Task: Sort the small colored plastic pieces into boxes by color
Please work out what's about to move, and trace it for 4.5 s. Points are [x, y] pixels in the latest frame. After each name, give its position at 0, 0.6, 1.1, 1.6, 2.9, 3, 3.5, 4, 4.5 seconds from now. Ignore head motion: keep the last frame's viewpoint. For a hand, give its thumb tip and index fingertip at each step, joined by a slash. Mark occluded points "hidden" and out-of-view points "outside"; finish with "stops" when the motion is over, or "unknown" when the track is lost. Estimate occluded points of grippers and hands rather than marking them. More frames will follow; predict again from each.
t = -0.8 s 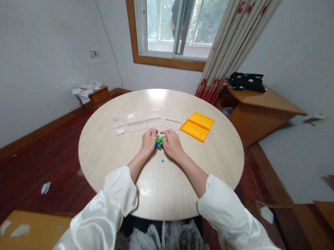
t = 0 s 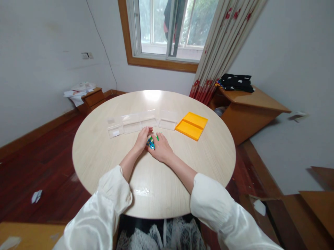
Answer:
pile of small colored plastic pieces: [152, 143] [162, 140] [153, 142] hidden [155, 144] stops
left hand: [148, 126]/[153, 129] [154, 131]/[157, 134] [148, 128]/[151, 131] [158, 132]/[160, 132] unknown
right hand: [147, 147]/[151, 136] [152, 140]/[150, 136] [151, 137]/[152, 136] [155, 137]/[150, 133] [164, 158]/[171, 142] unknown

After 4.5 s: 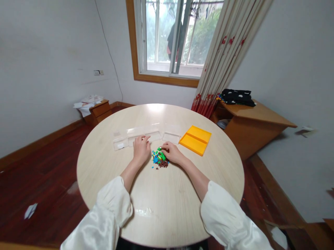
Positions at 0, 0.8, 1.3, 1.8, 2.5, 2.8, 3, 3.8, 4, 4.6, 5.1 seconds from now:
long green plastic piece: hidden hidden hidden hidden [144, 137] [123, 138] [121, 142] [131, 136] [136, 136] [148, 144] [153, 147]
left hand: [148, 142]/[150, 138] [153, 143]/[155, 141] [151, 143]/[155, 142] [156, 147]/[158, 147] [141, 137]/[142, 143] [121, 138]/[122, 139] [118, 141]/[120, 141] [130, 136]/[129, 137] [137, 137]/[135, 137] [149, 145]/[145, 144] [154, 150]/[151, 149]

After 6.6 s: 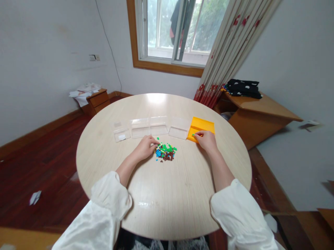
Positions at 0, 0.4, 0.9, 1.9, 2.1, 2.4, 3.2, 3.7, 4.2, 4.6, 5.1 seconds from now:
left hand: [156, 145]/[160, 145] [156, 145]/[158, 147] [155, 146]/[157, 147] [155, 146]/[157, 146] [155, 144]/[156, 143] [155, 143]/[156, 142] [156, 141]/[156, 142] [154, 139]/[153, 139] [157, 142]/[158, 141] [156, 144]/[160, 144] [157, 143]/[158, 144]
right hand: [195, 135]/[194, 136] [194, 136]/[193, 136] [197, 131]/[196, 130] [176, 148]/[173, 149] [177, 143]/[174, 144] [177, 139]/[176, 143] [176, 136]/[179, 143] [192, 127]/[190, 126] [172, 143]/[174, 145] [171, 145]/[169, 147] [165, 146]/[162, 145]

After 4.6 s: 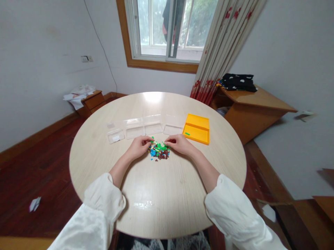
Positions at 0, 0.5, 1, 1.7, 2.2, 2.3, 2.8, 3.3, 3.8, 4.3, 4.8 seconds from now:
left hand: [150, 143]/[154, 143] [151, 143]/[153, 143] [150, 140]/[155, 141] [151, 143]/[153, 144] [143, 130]/[141, 131] [139, 129]/[136, 130] [133, 130]/[135, 129] [131, 129]/[133, 128] [148, 138]/[149, 136] [147, 147]/[148, 148] [146, 149]/[148, 152]
right hand: [165, 144]/[164, 145] [160, 145]/[156, 144] [160, 142]/[155, 142] [160, 142]/[154, 142] [160, 142]/[154, 142] [160, 142]/[154, 142] [151, 148]/[146, 146] [150, 148]/[147, 149] [156, 136]/[150, 139] [151, 143]/[148, 147] [151, 145]/[148, 148]

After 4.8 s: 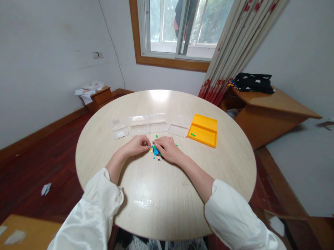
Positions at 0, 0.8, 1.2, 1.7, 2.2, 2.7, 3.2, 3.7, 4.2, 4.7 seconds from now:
small blue plastic piece: hidden [151, 140] [145, 130] [152, 126] [153, 128] [154, 132] stops
left hand: [149, 148]/[151, 151] [151, 139]/[150, 142] [145, 130]/[144, 131] [151, 127]/[152, 128] [151, 128]/[154, 128] [152, 129]/[153, 130] [153, 130]/[151, 135] [134, 123]/[130, 131] [162, 138]/[164, 136] [153, 131]/[155, 130]
right hand: [155, 144]/[151, 147] [155, 144]/[152, 147] [154, 145]/[151, 145] [153, 147]/[150, 148] [158, 143]/[154, 143] [161, 138]/[159, 134] [162, 138]/[160, 135] [170, 133]/[169, 133] [164, 138]/[164, 137] [165, 139]/[161, 137]

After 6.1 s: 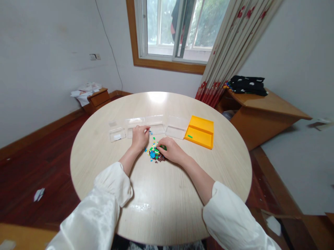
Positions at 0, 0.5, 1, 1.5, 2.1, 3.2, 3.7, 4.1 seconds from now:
left hand: [148, 130]/[151, 129] [144, 128]/[146, 128] [144, 129]/[146, 128] [143, 129]/[145, 129] [143, 129]/[145, 129] [143, 129]/[145, 129] [144, 129]/[146, 129] [154, 136]/[154, 138]
right hand: [158, 148]/[156, 150] [155, 154]/[152, 152] [154, 156]/[152, 156] [160, 150]/[156, 152] [162, 158]/[159, 159] [161, 147]/[158, 144] [174, 132]/[174, 135] [196, 131]/[193, 131]

